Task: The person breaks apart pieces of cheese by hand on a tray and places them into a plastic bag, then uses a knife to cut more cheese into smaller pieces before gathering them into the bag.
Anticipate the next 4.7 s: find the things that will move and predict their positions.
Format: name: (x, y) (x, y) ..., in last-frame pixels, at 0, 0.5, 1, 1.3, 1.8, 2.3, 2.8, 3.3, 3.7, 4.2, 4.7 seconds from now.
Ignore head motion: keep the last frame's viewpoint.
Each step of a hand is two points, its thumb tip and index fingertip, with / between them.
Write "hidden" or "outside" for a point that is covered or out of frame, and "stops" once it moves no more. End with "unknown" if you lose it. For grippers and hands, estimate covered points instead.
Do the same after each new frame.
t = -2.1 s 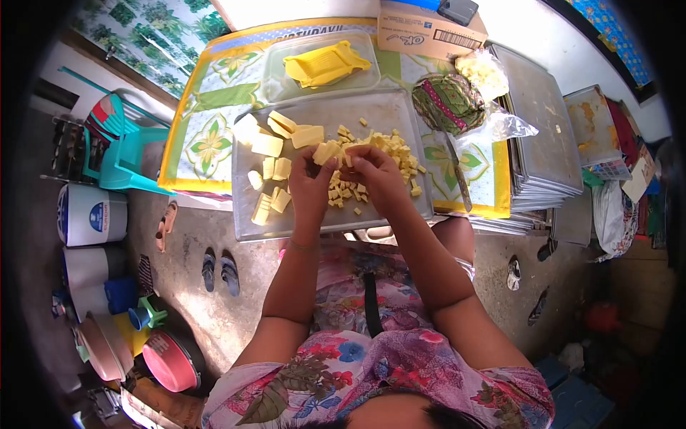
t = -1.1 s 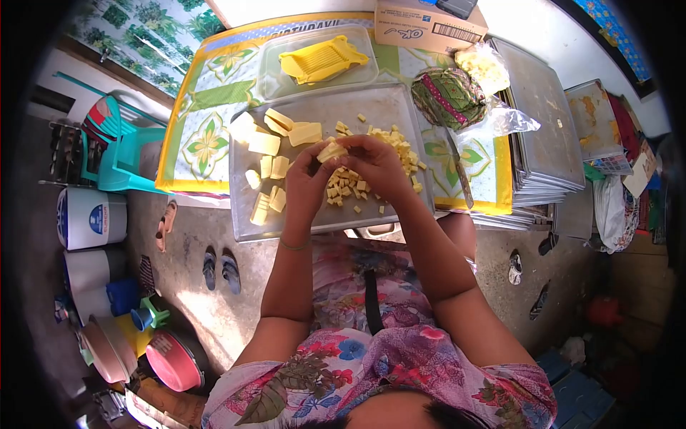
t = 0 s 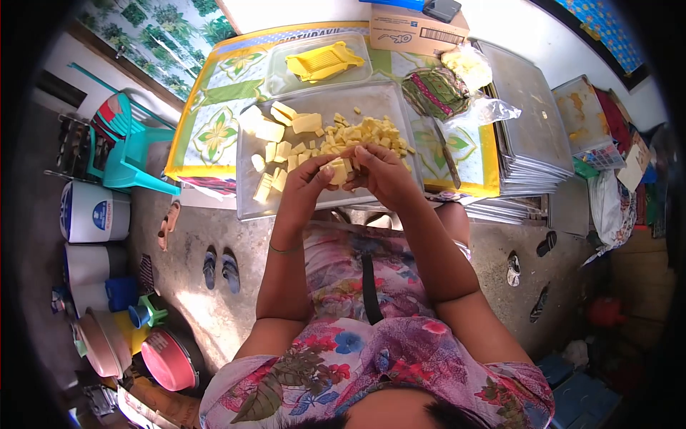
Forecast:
right hand: (355, 156)/(347, 154) (350, 178)/(350, 164) (348, 178)/(347, 164) (353, 162)/(348, 160) (354, 166)/(350, 159) (353, 181)/(350, 162) (352, 182)/(348, 165) (355, 174)/(353, 160) (339, 187)/(343, 169) (348, 181)/(346, 167) (352, 173)/(350, 164)

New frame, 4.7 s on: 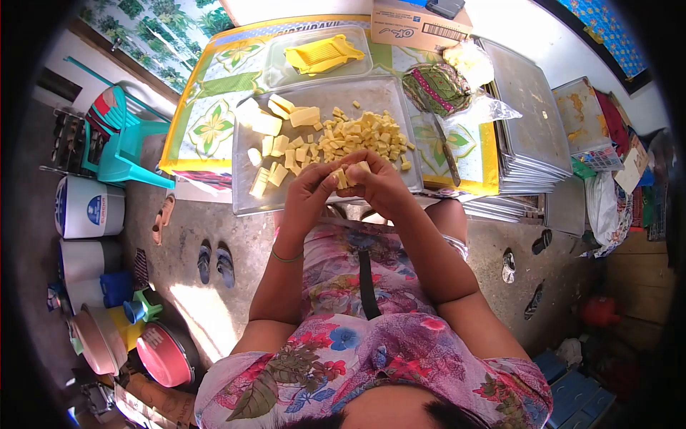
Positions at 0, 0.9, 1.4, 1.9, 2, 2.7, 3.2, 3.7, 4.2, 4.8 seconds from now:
sliced yellow cheese chunk: (348, 175) (350, 173) (354, 172) (354, 172) (354, 171) (353, 133) hidden hidden hidden hidden
small rounded cheese piece: (254, 157) (254, 157) (254, 157) (254, 157) (254, 157) (254, 157) (254, 157) (253, 155) (303, 150) (334, 165)
left hand: (335, 178)/(338, 165) (333, 182)/(336, 163) (343, 184)/(338, 169) (336, 180)/(336, 168) (336, 181)/(335, 166) (342, 137)/(338, 132) (314, 142)/(305, 138) (253, 158)/(244, 148) (301, 156)/(296, 148) (323, 164)/(325, 157)
right hand: (353, 169)/(351, 160) (359, 165)/(354, 156) (347, 176)/(352, 160) (343, 188)/(345, 161) (344, 187)/(347, 159) (345, 140)/(353, 125) (335, 130)/(332, 117) (326, 141)/(329, 131) (311, 158)/(312, 142) (348, 161)/(345, 154)

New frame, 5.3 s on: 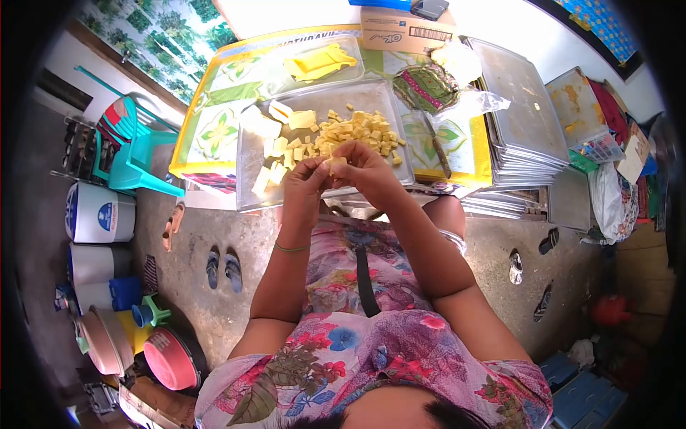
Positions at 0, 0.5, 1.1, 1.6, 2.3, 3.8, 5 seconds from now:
small rounded cheese piece: (333, 164) (334, 162) (314, 127) hidden hidden hidden hidden
stack of yellow cheese slices: (276, 173) (276, 173) (276, 173) (278, 170) (290, 161) (299, 168) (301, 162)
left hand: (323, 163)/(327, 159) (321, 167)/(325, 159) (310, 137)/(311, 127) (281, 177)/(270, 165) (297, 168)/(289, 147) (298, 175)/(301, 162) (299, 164)/(301, 153)
right hand: (338, 165)/(338, 154) (336, 164)/(336, 152) (316, 127)/(313, 120) (316, 134)/(315, 124) (295, 166)/(290, 148) (310, 153)/(304, 156) (311, 153)/(307, 147)

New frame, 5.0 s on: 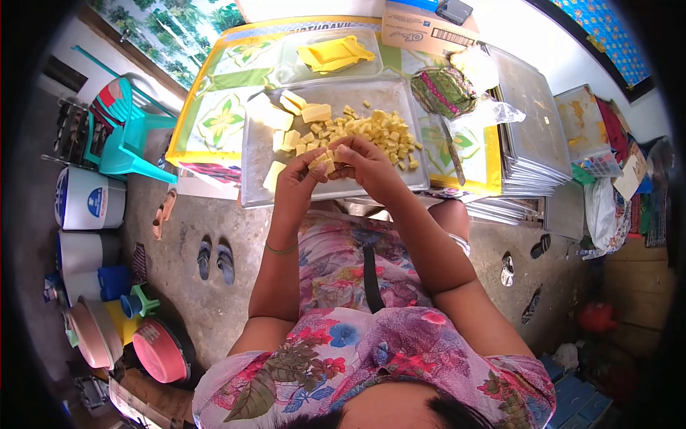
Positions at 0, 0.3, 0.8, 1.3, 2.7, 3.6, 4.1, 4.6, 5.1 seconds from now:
stack of yellow cheese slices: (325, 162) (329, 159) (328, 162) (334, 161) (335, 130) (332, 137) (337, 140) stops
left hand: (323, 165)/(324, 152) (322, 164)/(325, 152) (323, 169)/(325, 155) (324, 163)/(331, 154) (327, 126)/(326, 127) (325, 137)/(331, 127) (327, 142)/(330, 135) stops
right hand: (338, 155)/(332, 146) (334, 163)/(331, 148) (339, 162)/(332, 151) (334, 163)/(333, 151) (342, 122)/(336, 122) (340, 137)/(335, 131) (339, 144)/(334, 135) (341, 141)/(339, 135) (339, 144)/(340, 134)

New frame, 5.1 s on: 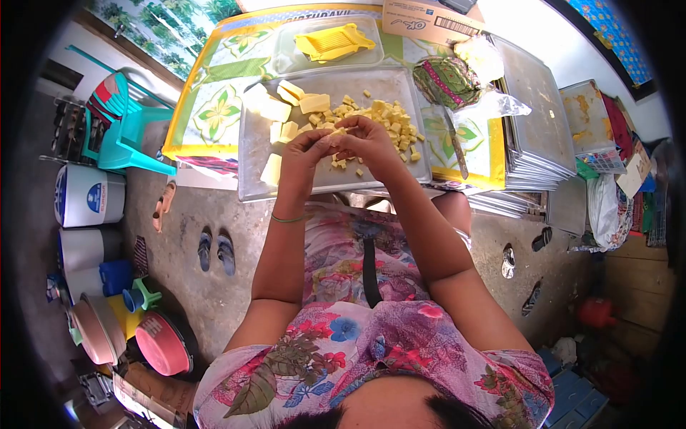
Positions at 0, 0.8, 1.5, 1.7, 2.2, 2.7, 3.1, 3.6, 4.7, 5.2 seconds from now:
rectangular yellow cheese block: (271, 169) (271, 169) (271, 169) (271, 169) (271, 169) (275, 167) (277, 166) (300, 181) hidden (265, 171)
small flat cheese piece: hidden hidden hidden hidden hidden hidden hidden hidden (287, 133) (303, 144)
left hand: (327, 139)/(331, 133) (332, 138)/(329, 131) (333, 138)/(333, 130) (334, 138)/(333, 131) (329, 133)/(321, 127) (298, 139)/(287, 130) (287, 169)/(269, 150) (292, 169)/(303, 157) (297, 152)/(281, 147) (307, 152)/(294, 143)
right hand: (337, 137)/(338, 127) (341, 133)/(346, 120) (346, 131)/(346, 121) (339, 135)/(344, 123) (341, 131)/(337, 118) (341, 126)/(340, 115) (338, 141)/(335, 132) (309, 179)/(303, 152) (342, 117)/(341, 112) (346, 138)/(345, 130)

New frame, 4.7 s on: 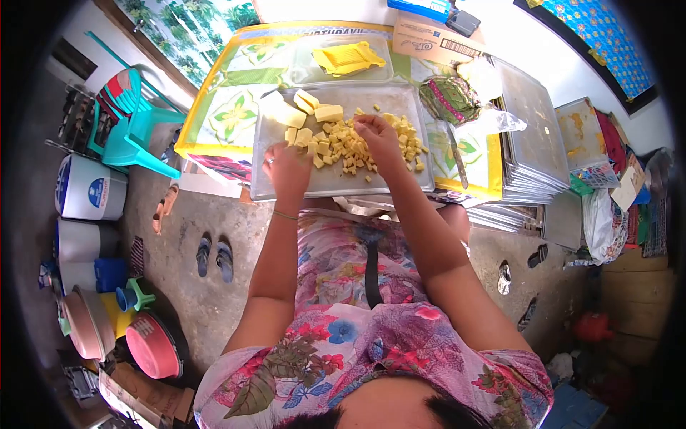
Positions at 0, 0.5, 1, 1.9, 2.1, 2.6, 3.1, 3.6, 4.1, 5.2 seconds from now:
small flat cheese piece: (303, 137) (318, 149) (347, 155) (353, 158) (352, 158) (347, 159) (354, 155) (364, 154) (360, 155) hidden
left hand: (312, 156)/(297, 150) (321, 157)/(309, 147) (345, 157)/(344, 150) (357, 162)/(357, 153) (354, 159)/(354, 156) (350, 160)/(351, 154) (349, 159)/(347, 150) (355, 157)/(356, 148) (347, 158)/(349, 150) (328, 153)/(318, 143)
right hand: (357, 125)/(356, 121) (360, 144)/(359, 137) (358, 155)/(354, 142) (364, 157)/(365, 147) (363, 156)/(366, 147) (360, 149)/(357, 147) (362, 155)/(360, 146) (370, 151)/(368, 147) (360, 158)/(360, 148) (358, 167)/(350, 158)

